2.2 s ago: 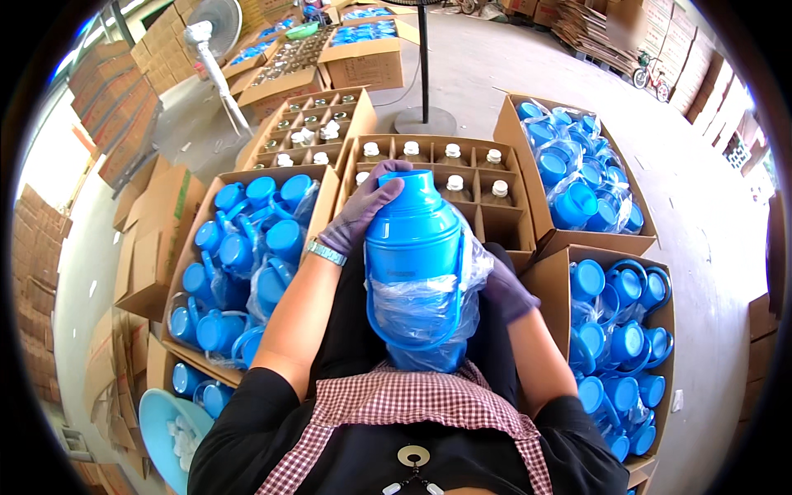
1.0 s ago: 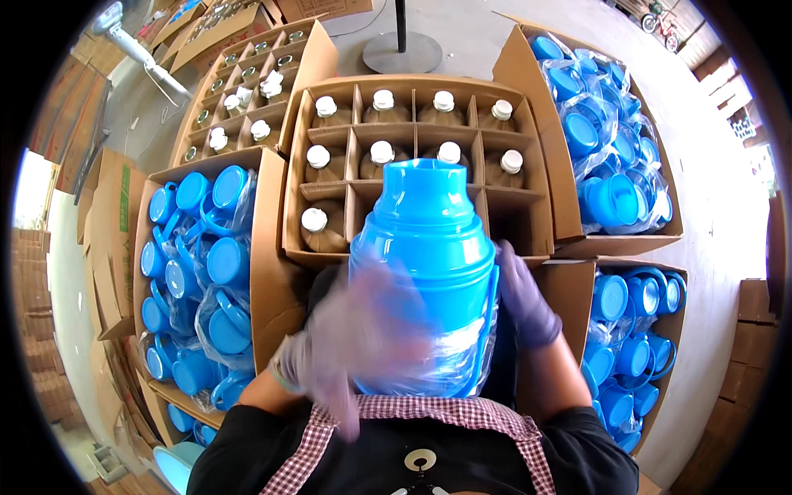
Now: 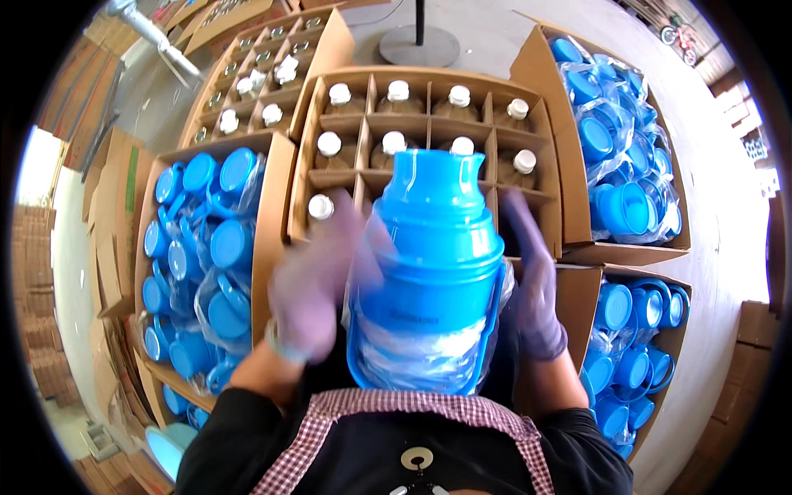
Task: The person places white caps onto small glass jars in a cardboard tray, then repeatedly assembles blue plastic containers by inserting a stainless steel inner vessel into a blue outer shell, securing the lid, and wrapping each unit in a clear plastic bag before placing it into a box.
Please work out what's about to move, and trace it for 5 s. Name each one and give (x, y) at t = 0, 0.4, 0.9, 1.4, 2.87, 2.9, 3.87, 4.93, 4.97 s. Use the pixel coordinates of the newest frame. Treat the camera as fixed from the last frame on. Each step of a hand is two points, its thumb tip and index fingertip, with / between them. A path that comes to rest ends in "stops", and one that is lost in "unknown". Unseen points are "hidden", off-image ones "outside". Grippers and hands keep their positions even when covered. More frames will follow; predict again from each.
blue plastic thermos shell with handle: (423, 324) (417, 315) (417, 315) (417, 315) (417, 315) (417, 315) (417, 315) (424, 356) (426, 364)
blue plastic thermos shoulder lid: (433, 210) (433, 208) (341, 134) (242, 243) (268, 123) (292, 108) (415, 214) (375, 358) (370, 397)
silver inner vessel with white cap: (323, 214) (323, 214) (323, 214) (324, 224) (409, 208) (410, 216) hidden (438, 142) (438, 145)
clear plastic bag: (421, 354) (416, 351) (416, 351) (416, 351) (416, 351) (416, 351) (416, 351) (421, 377) (423, 387)
left hand: (345, 280)/(389, 238) (327, 212)/(376, 171) (275, 145)/(323, 87) (192, 258)/(242, 213) (257, 115)/(289, 89) (264, 100)/(306, 75) (372, 185)/(414, 161) (390, 183)/(434, 177) (389, 185)/(434, 177)
right hand: (512, 278)/(496, 214) (526, 277)/(510, 206) (479, 140)/(404, 79) (337, 227)/(309, 199) (398, 119)/(413, 118) (398, 139)/(416, 131) (416, 171)/(424, 129) (416, 367)/(292, 260) (410, 398)/(262, 306)

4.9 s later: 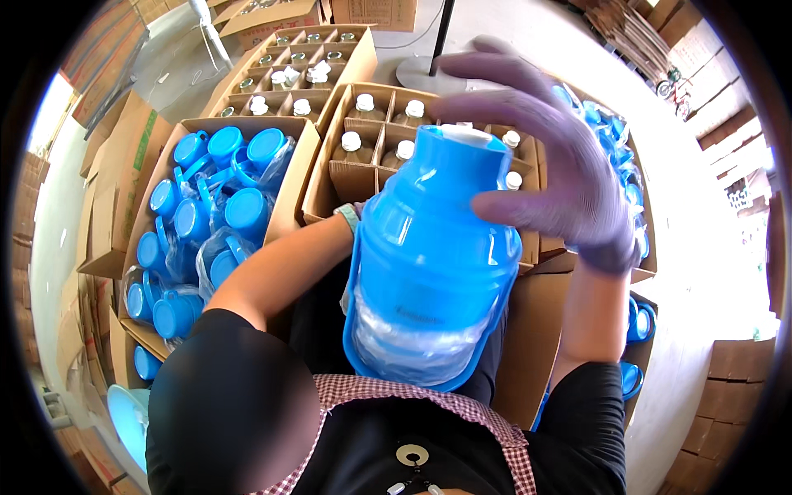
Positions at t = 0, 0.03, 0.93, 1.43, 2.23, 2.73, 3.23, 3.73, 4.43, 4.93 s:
blue plastic thermos shell with handle: (423, 316) (425, 322) (391, 388) (360, 406) (382, 394) (367, 392) (345, 383) (381, 275) (378, 259) (359, 273)
blue plastic thermos shoulder lid: (448, 204) (449, 218) (447, 409) (379, 479) (417, 436) (390, 456) (414, 412) (178, 184) (197, 136) (169, 144)
silver inner vessel with white cap: (463, 134) (463, 135) hidden hidden hidden (503, 439) (462, 410) hidden hidden hidden
clear plastic bag: (415, 344) (416, 353) (392, 389) (360, 395) (385, 391) (367, 378) (348, 378) (388, 262) (391, 258) (373, 266)
left hand: (421, 161)/(448, 169) (421, 161)/(449, 167) (394, 435)/(416, 314) (330, 456)/(406, 328) (365, 436)/(415, 310) (351, 409)/(413, 306) (305, 417)/(318, 292) (194, 266)/(216, 237) (189, 268)/(215, 234) (167, 297)/(188, 261)
right hand: (466, 225)/(425, 130) (467, 236)/(415, 138) (467, 408)/(472, 350) (422, 468)/(374, 454) (449, 431)/(431, 402) (439, 453)/(395, 438) outside/(517, 439) (494, 347)/(547, 318) (489, 337)/(502, 294) (481, 334)/(490, 294)

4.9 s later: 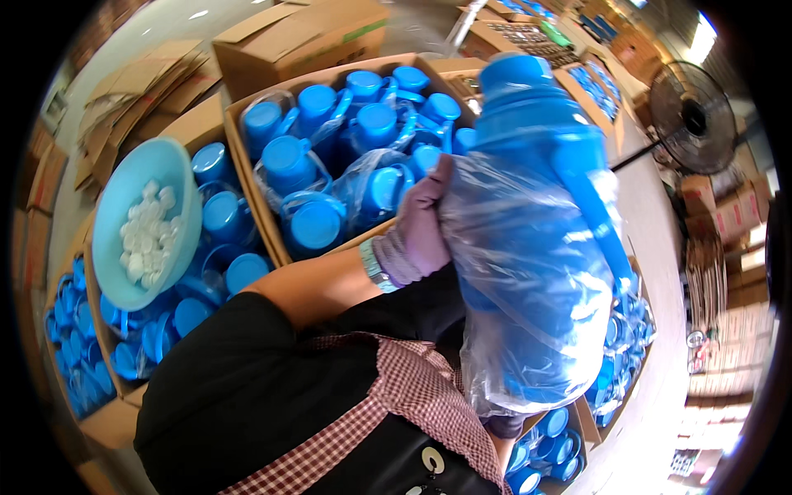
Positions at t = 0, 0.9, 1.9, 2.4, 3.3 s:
blue plastic thermos shell with handle: (535, 275) (514, 269) (444, 145) (457, 153) (331, 152)
blue plastic thermos shoulder lid: (526, 105) (540, 108) (531, 274) (525, 237) (327, 120)
clear plastic bag: (532, 278) (510, 274) (437, 129) (461, 169) (334, 163)
left hand: (437, 160)/(487, 169) (435, 150)/(481, 161) (517, 236)/(546, 221) (355, 160)/(344, 142) (297, 168)/(293, 157)
right hand: (538, 367)/(550, 350) (535, 345)/(537, 325) (564, 288)/(555, 264) (537, 238)/(532, 219) (327, 117)/(306, 96)

